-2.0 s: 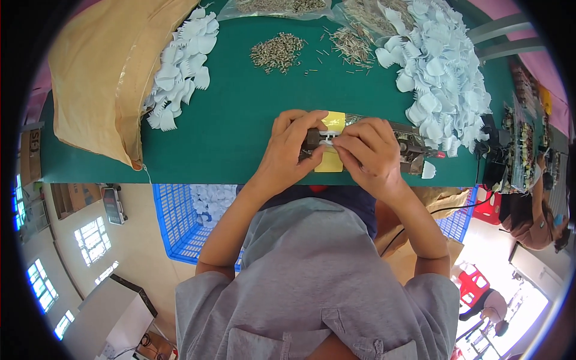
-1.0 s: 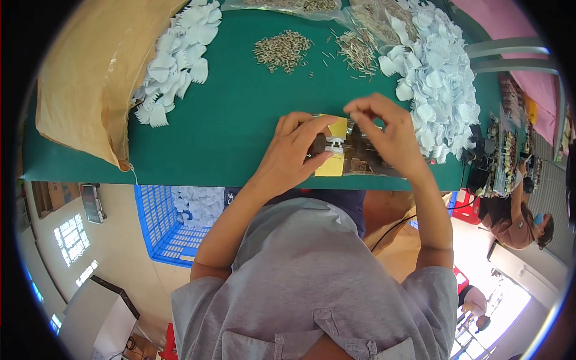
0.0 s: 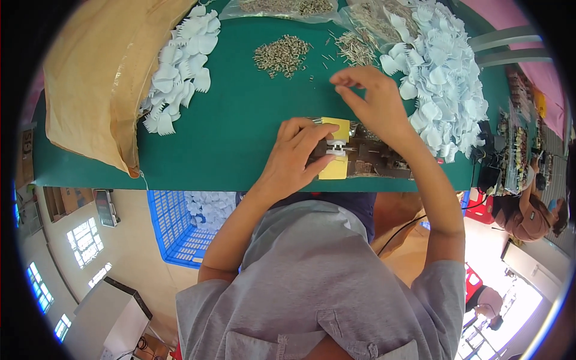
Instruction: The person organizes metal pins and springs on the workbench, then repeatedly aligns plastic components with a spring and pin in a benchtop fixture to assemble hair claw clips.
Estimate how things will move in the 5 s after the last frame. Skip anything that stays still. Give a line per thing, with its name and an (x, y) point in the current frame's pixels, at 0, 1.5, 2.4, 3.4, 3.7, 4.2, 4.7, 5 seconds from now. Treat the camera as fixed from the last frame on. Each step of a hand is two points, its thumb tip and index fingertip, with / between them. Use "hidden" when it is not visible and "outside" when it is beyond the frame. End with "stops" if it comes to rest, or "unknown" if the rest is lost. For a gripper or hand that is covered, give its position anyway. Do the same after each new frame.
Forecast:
red-handled fixture lever: (439, 160) (439, 160) (439, 160) hidden hidden hidden (449, 162) (451, 162)
left hand: (327, 157)/(334, 128) (331, 157)/(331, 140) stops
right hand: (341, 90)/(337, 82) (346, 149)/(346, 146) (337, 148)/(339, 136) (408, 109)/(408, 102) (380, 85)/(377, 77) (422, 120)/(421, 114) (446, 164)/(446, 156) (469, 139)/(453, 144)

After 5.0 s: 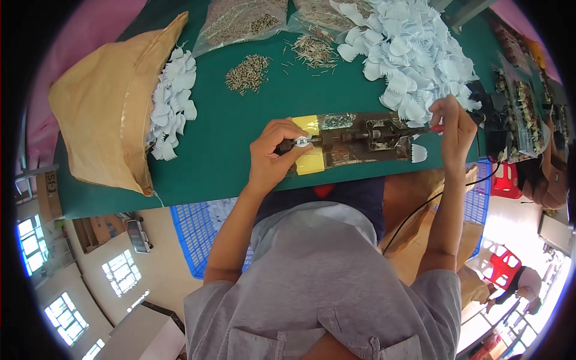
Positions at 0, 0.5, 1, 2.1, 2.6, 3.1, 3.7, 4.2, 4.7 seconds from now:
white plastic claw clip: (303, 141) (295, 141) (211, 205) hidden hidden hidden hidden hidden hidden
white plastic claw clip half: hidden hidden hidden (193, 117) (302, 172) hidden hidden (303, 147) (302, 147)
white plastic claw clip half: hidden hidden hidden hidden (349, 48) hidden hidden (302, 138) (302, 138)
red-handled fixture lever: (436, 130) (401, 115) (437, 132) (424, 132) stops
left hand: (308, 147)/(303, 140) (304, 145)/(298, 139) (226, 209)/(213, 197) (194, 115)/(191, 111) (300, 187)/(304, 174) (279, 146)/(281, 134) (279, 137)/(262, 110) (300, 153)/(292, 121) (301, 154)/(298, 119)
right hand: (446, 99)/(433, 110) (411, 93)/(408, 104) (451, 107)/(439, 115) (359, 87)/(360, 83) (352, 47)/(341, 39) (278, 137)/(275, 127) (268, 128)/(273, 119) (319, 157)/(318, 148) (316, 150)/(314, 140)

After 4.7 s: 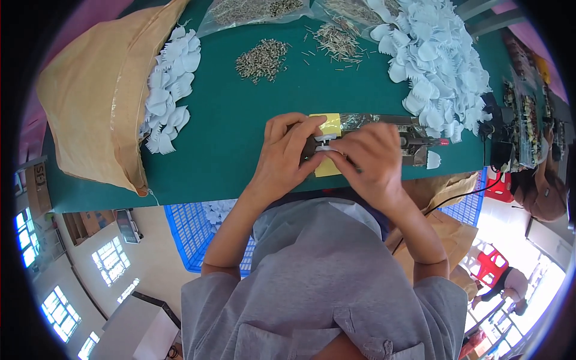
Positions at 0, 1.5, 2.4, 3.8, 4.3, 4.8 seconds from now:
left hand: (318, 153)/(322, 117) (324, 152)/(323, 118) (328, 153)/(326, 121) (330, 156)/(330, 137) (328, 155)/(326, 136) (329, 155)/(325, 136)
right hand: (339, 152)/(340, 142) (349, 137)/(345, 124) (322, 55)/(325, 52) (292, 77)/(293, 68) (341, 137)/(340, 131) (338, 143)/(337, 139)

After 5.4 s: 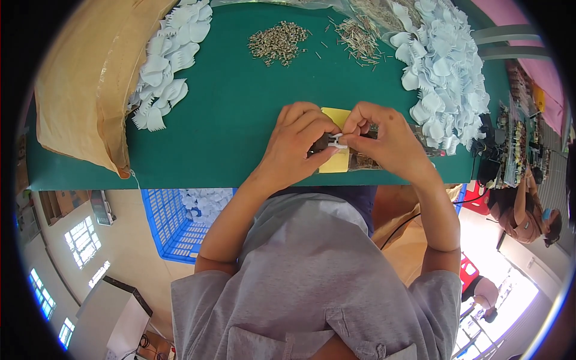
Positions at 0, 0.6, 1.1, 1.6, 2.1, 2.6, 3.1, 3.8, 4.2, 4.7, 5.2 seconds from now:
white plastic claw clip half: (337, 145) (338, 143) (330, 141) (324, 137) (204, 209) hidden hidden hidden hidden hidden hidden
white plastic claw clip half: (337, 137) (338, 138) (331, 135) (325, 131) (203, 204) hidden hidden hidden hidden hidden hidden
white plastic claw clip half: hidden hidden hidden hidden hidden hidden (176, 94) (339, 157) (313, 137) (322, 137) hidden
red-handled fixture lever: (441, 153) (454, 157) (463, 159) (450, 149) (452, 152) (450, 152) (448, 160) stops
left hand: (334, 152)/(333, 133) (340, 150)/(336, 136) (336, 145)/(331, 136) (331, 142)/(327, 132) (219, 212)/(207, 196) (192, 88)/(184, 80) (182, 85)/(169, 83) (328, 161)/(335, 157) (307, 137)/(308, 129) (330, 138)/(316, 127) (336, 142)/(320, 130)
right hand: (345, 138)/(351, 133) (435, 148)/(431, 141) (483, 136)/(464, 153) (460, 120)/(452, 151) (480, 136)/(471, 158) (475, 136)/(470, 156) (474, 128)/(465, 137) (407, 90)/(408, 87) (373, 70)/(378, 68) (329, 104)/(330, 97) (336, 114)/(338, 111)

